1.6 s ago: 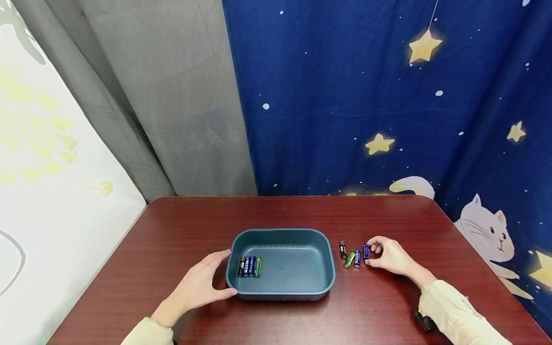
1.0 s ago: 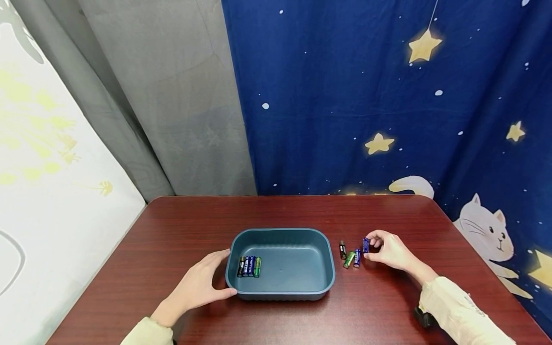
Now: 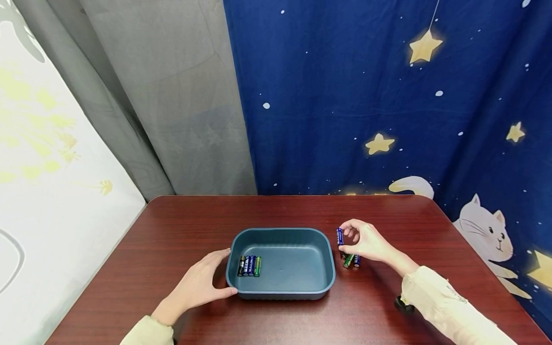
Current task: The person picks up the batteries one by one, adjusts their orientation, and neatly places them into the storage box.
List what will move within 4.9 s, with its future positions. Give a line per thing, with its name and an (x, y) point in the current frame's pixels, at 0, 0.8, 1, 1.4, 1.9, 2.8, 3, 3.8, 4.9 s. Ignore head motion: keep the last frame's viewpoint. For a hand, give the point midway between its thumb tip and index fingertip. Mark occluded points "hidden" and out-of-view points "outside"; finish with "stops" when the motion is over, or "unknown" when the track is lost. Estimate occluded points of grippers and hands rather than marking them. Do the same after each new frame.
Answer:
blue battery: (340, 237) (301, 238) (293, 239) (280, 244) (269, 248) (263, 259) (262, 262) stops
right hand: (335, 240) (296, 240) (288, 243) (275, 247) (264, 252) (257, 263) (256, 264) (257, 267) (295, 252)

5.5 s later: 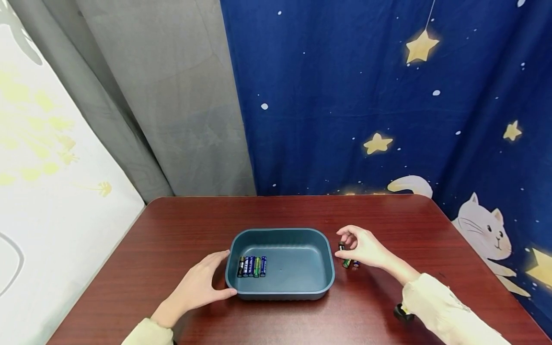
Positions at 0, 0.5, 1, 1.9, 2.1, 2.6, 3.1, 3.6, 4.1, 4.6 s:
blue battery: (355, 264) (355, 264) (357, 257) (358, 254) (358, 247) (343, 231) (316, 228) (296, 237) (278, 248) (270, 255)
right hand: (332, 246) (354, 254) (354, 260) (354, 257) (353, 251) (338, 236) (312, 233) (290, 239) (273, 251) (264, 258)

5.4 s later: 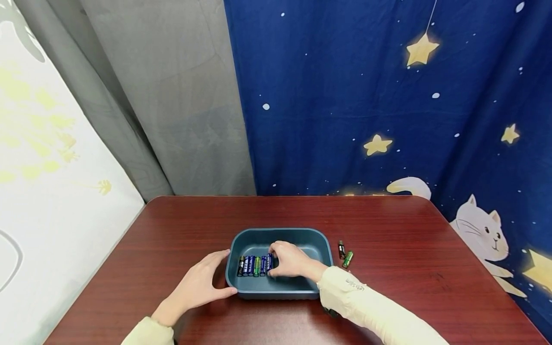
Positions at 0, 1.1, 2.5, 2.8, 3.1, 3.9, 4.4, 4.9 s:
green battery: (348, 260) (348, 260) (348, 260) (349, 259) (349, 259) (352, 255) (352, 244) (340, 235)
right hand: (263, 266) (279, 251) (346, 257) (344, 262) (344, 263) (348, 259) (346, 249) (334, 237)

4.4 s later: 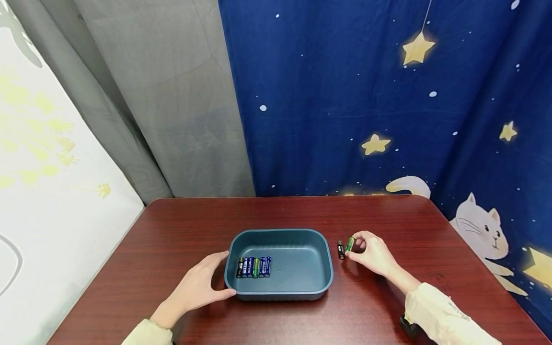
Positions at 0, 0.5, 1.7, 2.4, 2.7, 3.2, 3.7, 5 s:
green battery: (350, 244) (337, 235) (290, 243) (275, 253) (274, 256) (274, 266) stops
right hand: (345, 249) (332, 237) (285, 246) (270, 257) (268, 260) (268, 268) (267, 268) (321, 238)

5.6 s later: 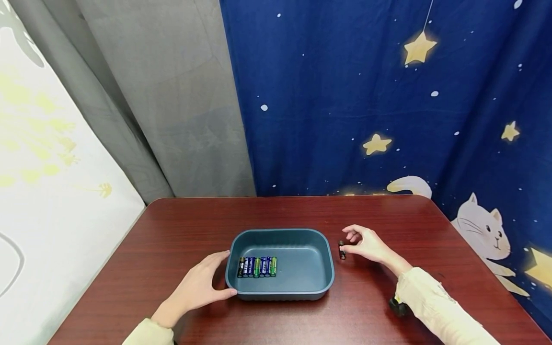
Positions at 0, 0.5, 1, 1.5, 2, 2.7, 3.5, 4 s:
black battery: (342, 251) (342, 251) (342, 250) (341, 252) (340, 240) (325, 235) (299, 247) (288, 254)
right hand: (338, 241) (339, 250) (337, 253) (337, 253) (335, 243) (320, 236) (294, 248) (283, 256)

